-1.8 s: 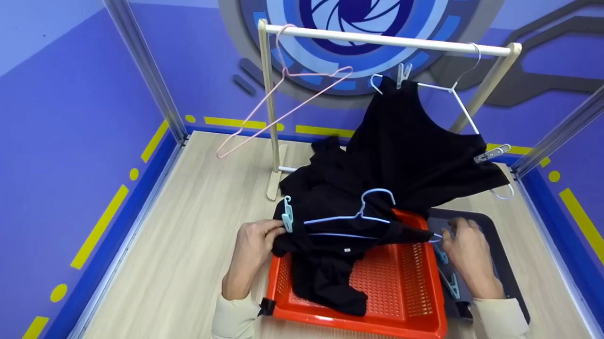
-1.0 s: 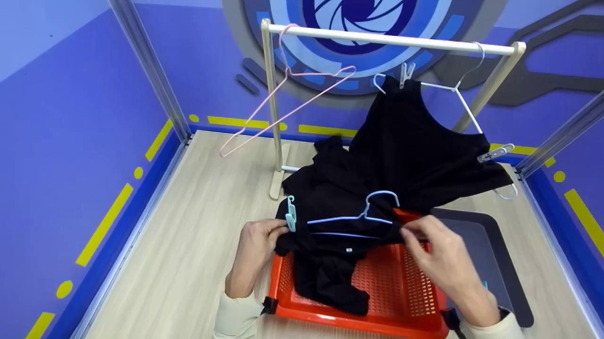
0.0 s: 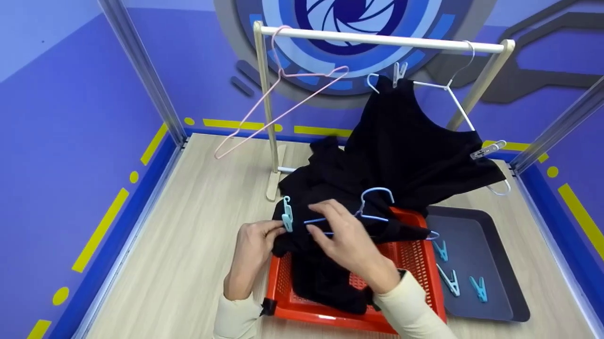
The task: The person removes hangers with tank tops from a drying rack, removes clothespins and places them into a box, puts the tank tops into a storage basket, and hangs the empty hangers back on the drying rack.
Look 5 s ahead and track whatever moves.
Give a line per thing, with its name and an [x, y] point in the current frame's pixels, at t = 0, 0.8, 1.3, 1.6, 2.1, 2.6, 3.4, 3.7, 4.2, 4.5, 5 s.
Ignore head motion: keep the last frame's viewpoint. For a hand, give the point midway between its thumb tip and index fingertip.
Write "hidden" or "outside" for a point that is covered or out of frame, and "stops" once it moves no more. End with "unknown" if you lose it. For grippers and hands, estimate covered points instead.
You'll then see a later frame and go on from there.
light teal hooked clothespin: [287, 216] [284, 213] [287, 217] [287, 213] [289, 207] [299, 212] [360, 227] [392, 227] [453, 234] [474, 238] [481, 234]
right hand: [312, 220] [282, 217] [288, 217] [288, 216] [286, 211] [295, 216] [355, 229] [387, 230] [447, 234] [468, 238] [477, 235]

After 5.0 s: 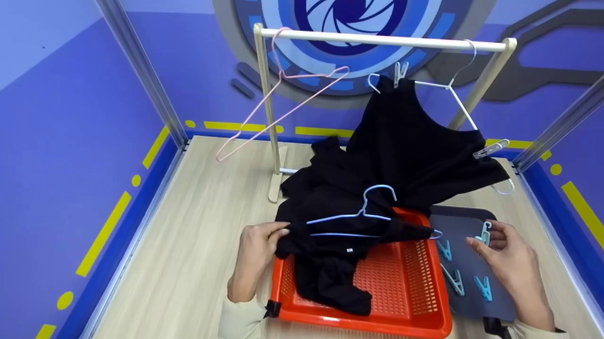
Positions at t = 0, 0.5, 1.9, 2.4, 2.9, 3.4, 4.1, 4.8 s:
light teal hooked clothespin: [485, 234] [478, 234] [469, 241] [469, 243] [470, 246] stops
blue wire hanger: [361, 216] [361, 216] [361, 216] [361, 216] [361, 216] [362, 221] [369, 226] [397, 218]
left hand: [294, 229] [294, 230] [293, 230] [294, 231] [294, 231] [294, 232] [307, 234] [287, 226]
right hand: [481, 234] [479, 235] [472, 247] [459, 228] [430, 221] [392, 228] [400, 230] [422, 225]

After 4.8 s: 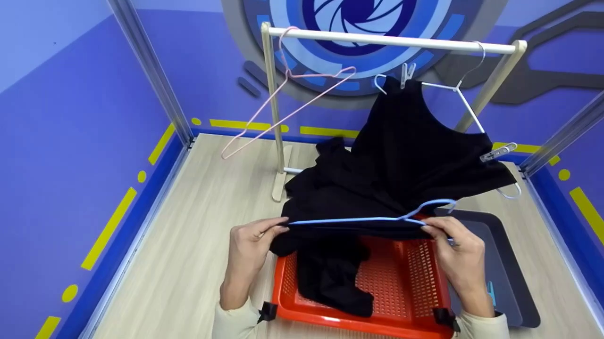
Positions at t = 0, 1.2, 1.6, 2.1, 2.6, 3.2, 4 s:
blue wire hanger: [401, 219] [369, 225] [346, 232] [336, 228] [304, 216] [273, 190] [283, 195]
left hand: [290, 225] [317, 221] [326, 234] [311, 229] [278, 223] [257, 223] [271, 226]
right hand: [427, 228] [406, 232] [384, 237] [400, 234] [427, 224] [446, 228] [419, 242]

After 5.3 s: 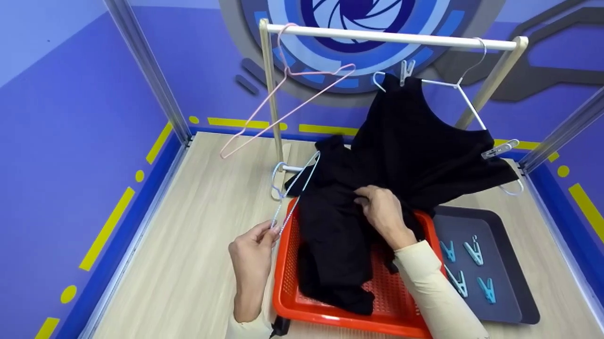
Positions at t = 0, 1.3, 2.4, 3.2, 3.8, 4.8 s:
black tank top: [340, 228] [338, 233] [342, 242] [348, 243] [343, 255] [345, 261]
right hand: [358, 199] [336, 259] [337, 206] [357, 184] [351, 228] [338, 207]

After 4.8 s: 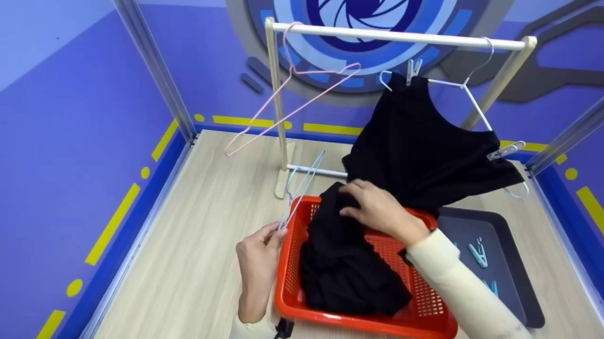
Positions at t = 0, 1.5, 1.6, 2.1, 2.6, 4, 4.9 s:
blue wire hanger: [297, 195] [297, 194] [297, 194] [296, 193] [295, 193] [300, 121] [313, 81]
left hand: [288, 230] [289, 230] [289, 230] [288, 229] [286, 229] [286, 150] [299, 98]
right hand: [342, 207] [334, 242] [335, 240] [396, 232] [436, 245] stops

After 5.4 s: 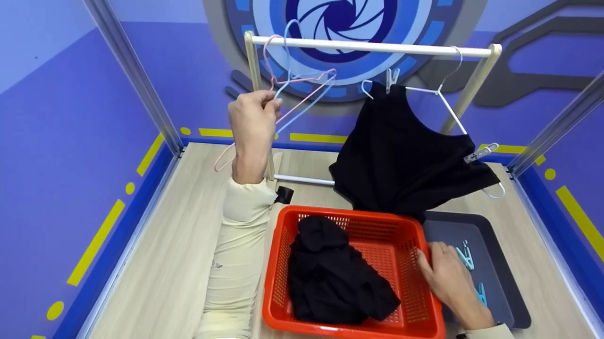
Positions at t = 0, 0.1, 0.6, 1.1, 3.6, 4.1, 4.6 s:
black tank top on white hanger: [410, 154] [410, 154] [410, 154] [410, 154] [406, 155] [399, 154] [383, 153]
left hand: [283, 102] [285, 105] [279, 111] [282, 157] [478, 177] [467, 179] [431, 182]

